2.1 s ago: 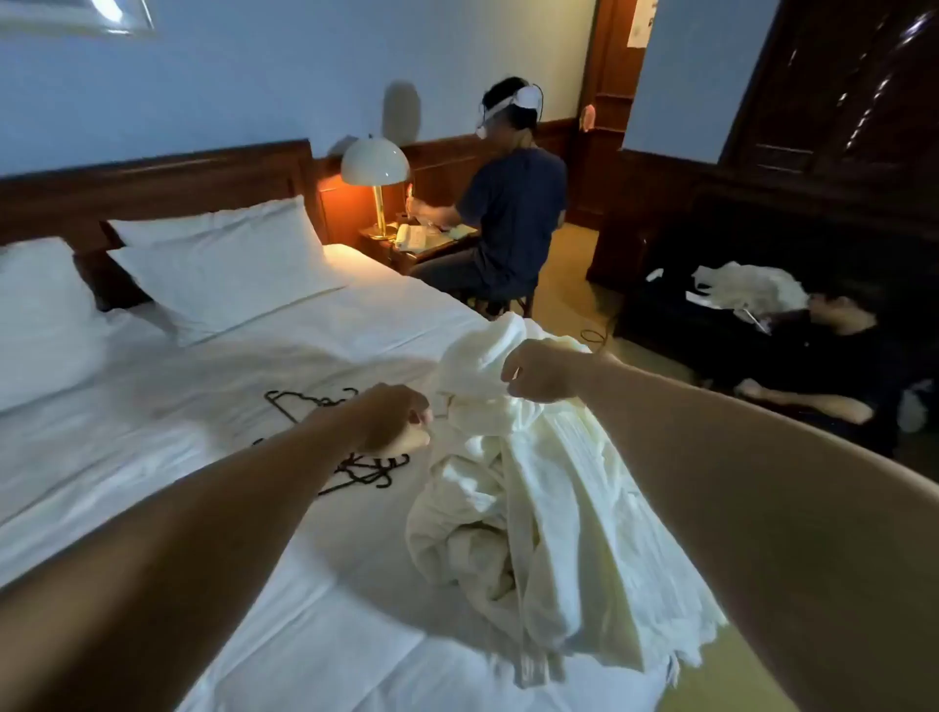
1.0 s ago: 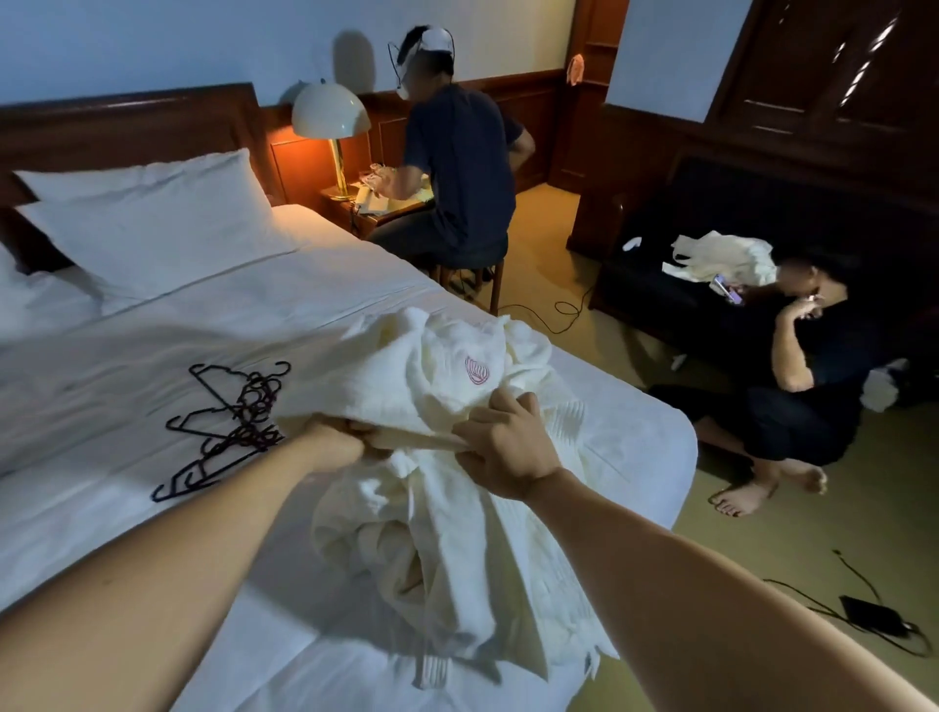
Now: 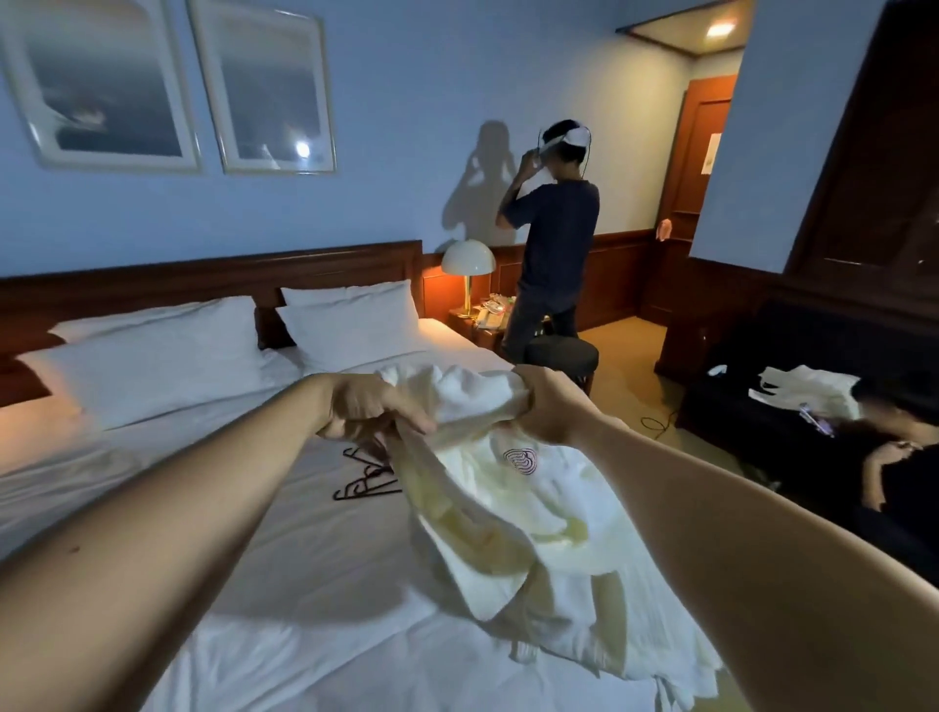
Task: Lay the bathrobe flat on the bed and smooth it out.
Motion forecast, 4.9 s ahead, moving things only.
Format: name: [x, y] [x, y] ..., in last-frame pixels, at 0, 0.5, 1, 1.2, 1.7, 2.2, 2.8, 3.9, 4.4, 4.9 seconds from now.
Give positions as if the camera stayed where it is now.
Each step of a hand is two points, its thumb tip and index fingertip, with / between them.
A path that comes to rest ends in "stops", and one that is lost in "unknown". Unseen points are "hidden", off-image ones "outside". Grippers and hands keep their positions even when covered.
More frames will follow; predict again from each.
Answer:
white bathrobe with chest logo: [521, 506] [543, 527] [521, 496] [508, 513] [574, 544] [510, 680] outside outside outside outside
left hand: [427, 439]/[426, 442] [448, 426]/[460, 431] [474, 319]/[477, 293] [445, 339]/[445, 334] [531, 525]/[525, 472] [331, 413]/[297, 342] unknown
right hand: [498, 421]/[500, 393] [515, 417]/[529, 380] [503, 406]/[501, 382] [516, 388]/[516, 375] [565, 312]/[558, 308] [612, 291]/[613, 325] outside [37, 520]/[67, 479] [181, 452]/[127, 488] [91, 575]/[185, 525]

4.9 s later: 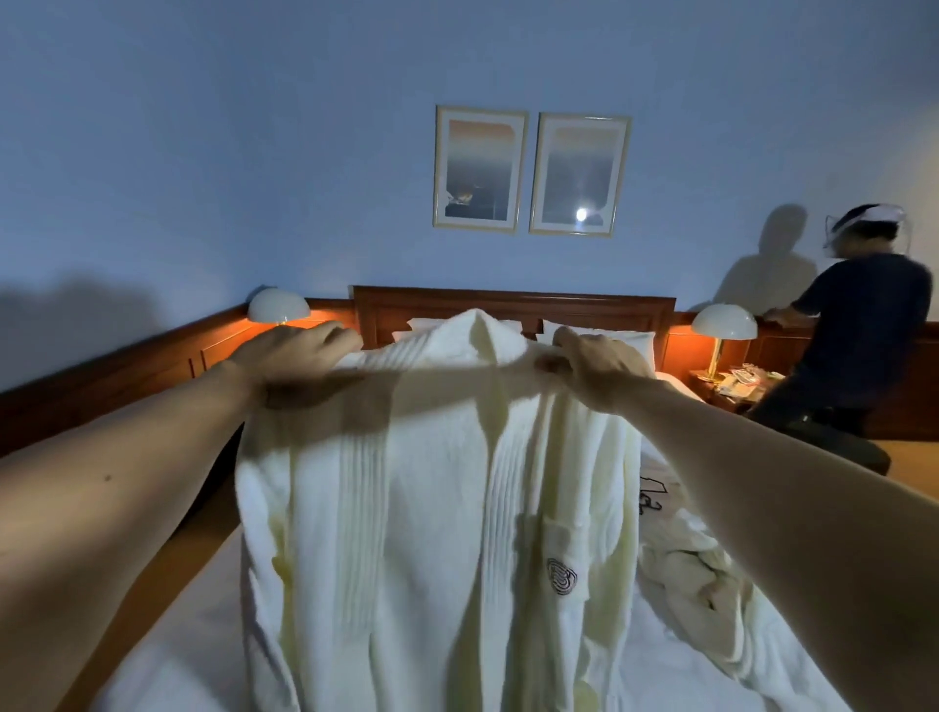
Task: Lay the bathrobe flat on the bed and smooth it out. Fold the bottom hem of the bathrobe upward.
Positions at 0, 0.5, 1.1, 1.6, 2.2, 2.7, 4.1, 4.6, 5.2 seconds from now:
white bathrobe with chest logo: [440, 529] [444, 533] [395, 528] [356, 532] [270, 574] [286, 575] [411, 519] [410, 535] [394, 545]
left hand: [374, 373]/[349, 351] [344, 352]/[325, 349] [282, 333]/[260, 337] [255, 320]/[256, 328] [175, 345]/[163, 354] [182, 350]/[200, 346] [340, 486]/[332, 492] [363, 506]/[359, 521] [322, 555]/[325, 556]
right hand: [541, 359]/[564, 358] [553, 337]/[559, 340] [521, 339]/[540, 338] [473, 340]/[476, 353] [475, 376]/[483, 394] [443, 380]/[462, 405] [424, 467]/[428, 462] [376, 533]/[384, 538] [367, 549]/[396, 552]

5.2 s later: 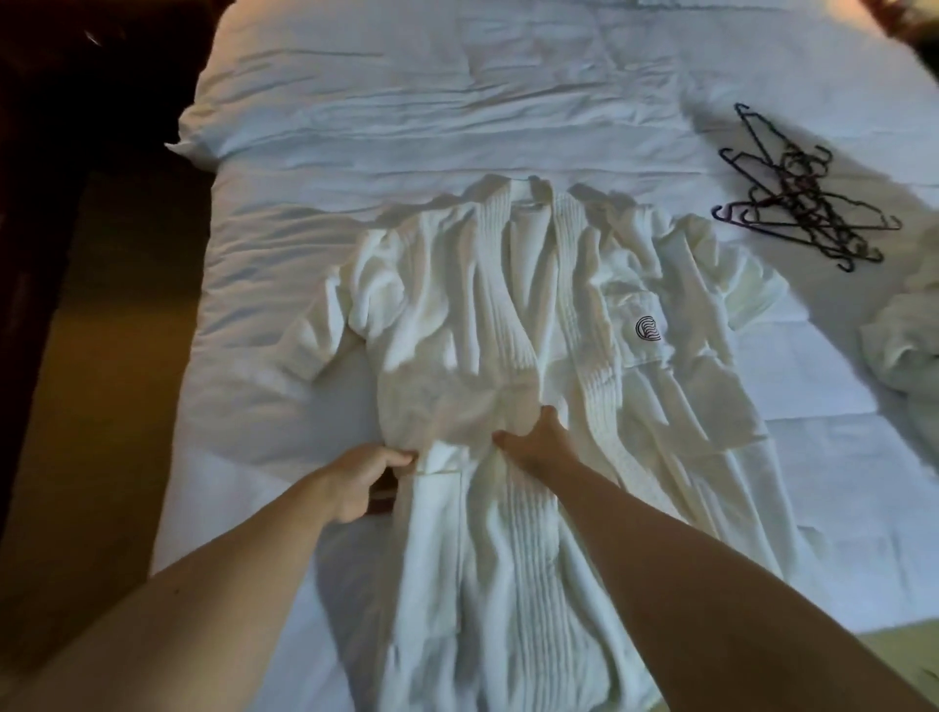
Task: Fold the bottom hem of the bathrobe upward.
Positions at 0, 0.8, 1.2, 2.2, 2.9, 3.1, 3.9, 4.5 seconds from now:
white bathrobe with chest logo: [550, 426] [557, 462] [567, 457] [575, 464] [566, 457] [560, 450] [556, 452] [587, 498]
left hand: [418, 466]/[423, 465] [464, 526]/[464, 527] [459, 478]/[439, 460] [310, 419]/[271, 411] [221, 347]/[235, 335] [261, 435]/[152, 414] [237, 488]/[212, 489] [424, 599]/[443, 592]
right hand: [496, 434]/[535, 417] [524, 503]/[530, 486] [574, 498]/[574, 491] [552, 485]/[558, 476] [535, 520]/[545, 504] [531, 508]/[548, 499] [509, 507]/[540, 492] [569, 577]/[567, 573]

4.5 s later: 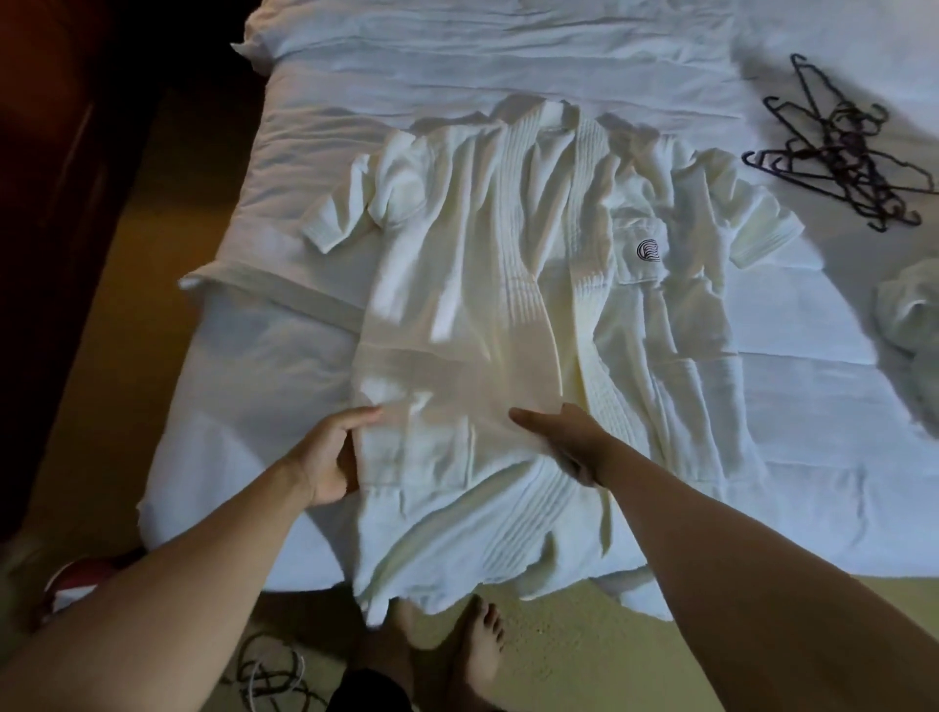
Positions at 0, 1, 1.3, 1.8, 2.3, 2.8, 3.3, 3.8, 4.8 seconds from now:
white bathrobe with chest logo: [543, 352] [554, 383] [553, 381] [556, 375] [559, 369] [533, 345] [525, 326] [526, 327] [486, 289]
left hand: [387, 411]/[406, 416] [351, 482]/[339, 491] [357, 543]/[343, 547] [350, 551]/[342, 547] [374, 379]/[367, 393] [364, 327]/[362, 328] [392, 273]/[368, 275] [373, 260]/[345, 255] [294, 243]/[299, 240]
right hand: [516, 415]/[516, 419] [554, 518]/[566, 507] [557, 554]/[570, 541] [561, 556]/[566, 556] [529, 411]/[549, 399] [564, 344]/[569, 351] [528, 285]/[548, 283] [539, 282]/[551, 281] [388, 289]/[409, 262]

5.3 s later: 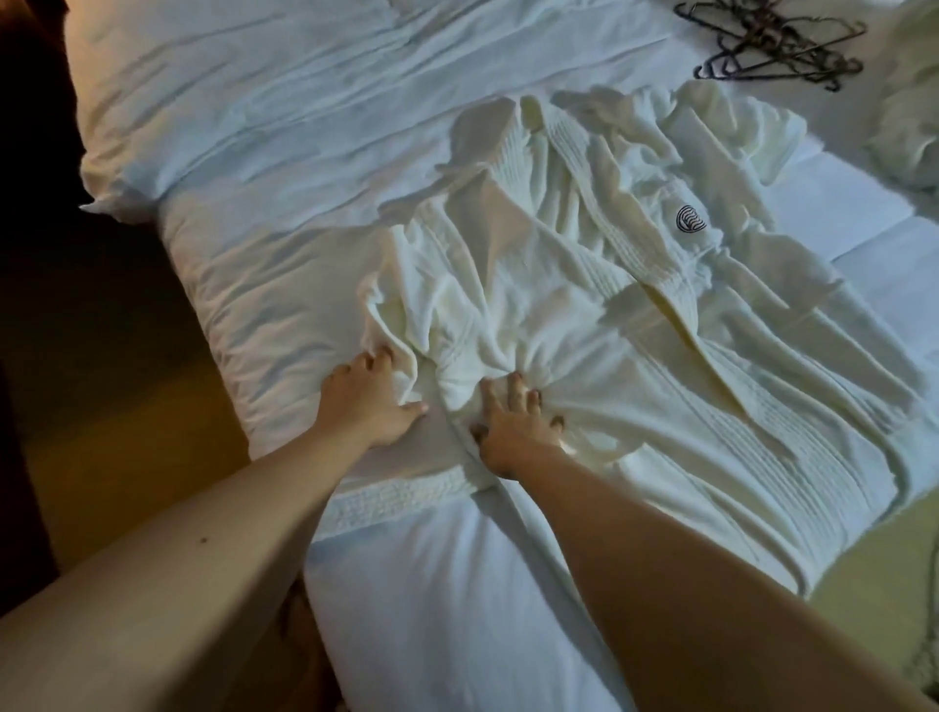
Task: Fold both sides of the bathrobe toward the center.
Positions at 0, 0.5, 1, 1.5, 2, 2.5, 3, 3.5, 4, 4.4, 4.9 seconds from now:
white bathrobe with chest logo: [631, 338] [607, 327] [579, 326] [533, 303] [530, 311] [523, 313] [551, 318] [604, 330] [611, 322] [616, 342] [610, 342]
left hand: [428, 402]/[381, 353] [346, 350]/[351, 351] [281, 366]/[263, 351] [236, 325]/[230, 335] [269, 311]/[265, 306] [221, 299]/[216, 293] [282, 363]/[302, 337] [436, 454]/[472, 444] [487, 446]/[526, 457] [493, 455]/[530, 464] [479, 401]/[517, 414]
right hand: [478, 424]/[487, 378] [477, 424]/[486, 381] [355, 364]/[384, 381] [305, 414]/[289, 416] [315, 372]/[321, 385] [251, 417]/[257, 419] [367, 476]/[376, 473] [550, 670]/[587, 659] [561, 625]/[600, 584] [669, 706]/[690, 675] [642, 614]/[709, 595]

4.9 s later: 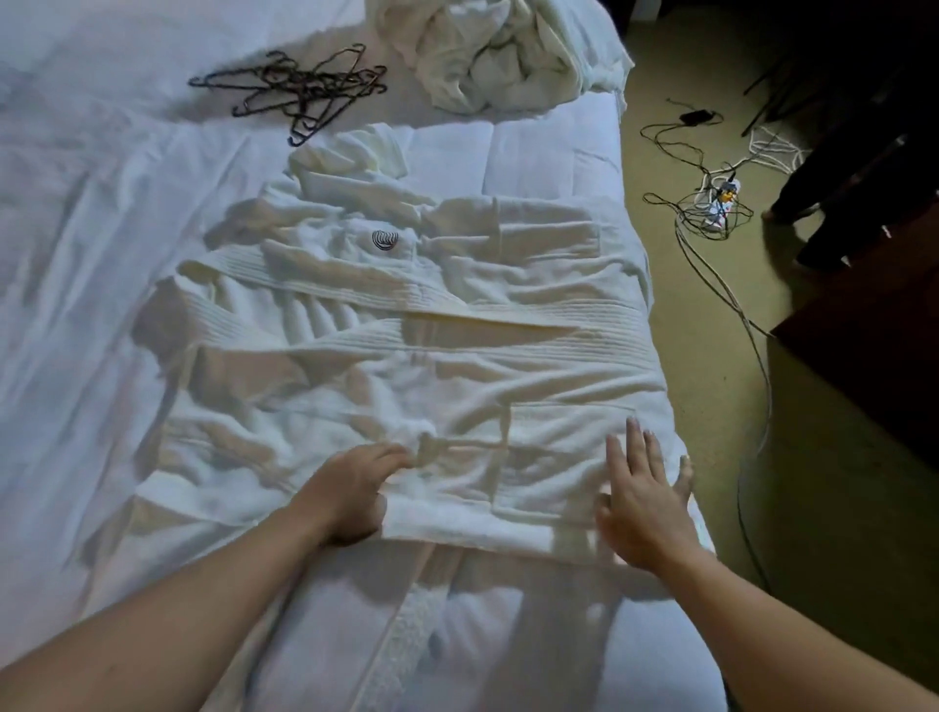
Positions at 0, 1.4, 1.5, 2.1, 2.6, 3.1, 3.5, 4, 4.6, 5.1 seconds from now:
white bathrobe with chest logo: [411, 360] [404, 342] [407, 342] [392, 342] [470, 345] [504, 338] [508, 341] [503, 328] [479, 302] [521, 280]
left hand: [374, 491]/[409, 467] [200, 300]/[179, 310] [207, 294]/[181, 311] [433, 386]/[436, 364] [577, 411]/[561, 383] [633, 382]/[622, 358] [636, 378]/[618, 352] [635, 381]/[620, 354] [543, 317]/[514, 321] [551, 296]/[526, 317]
right hand: [601, 489]/[616, 434] [365, 353]/[397, 312] [366, 354]/[397, 314] [545, 383]/[558, 347] [658, 462]/[668, 444] [699, 444]/[672, 442] [737, 438]/[720, 414] [699, 357]/[672, 335] [620, 226]/[604, 213] [598, 207]/[605, 202]

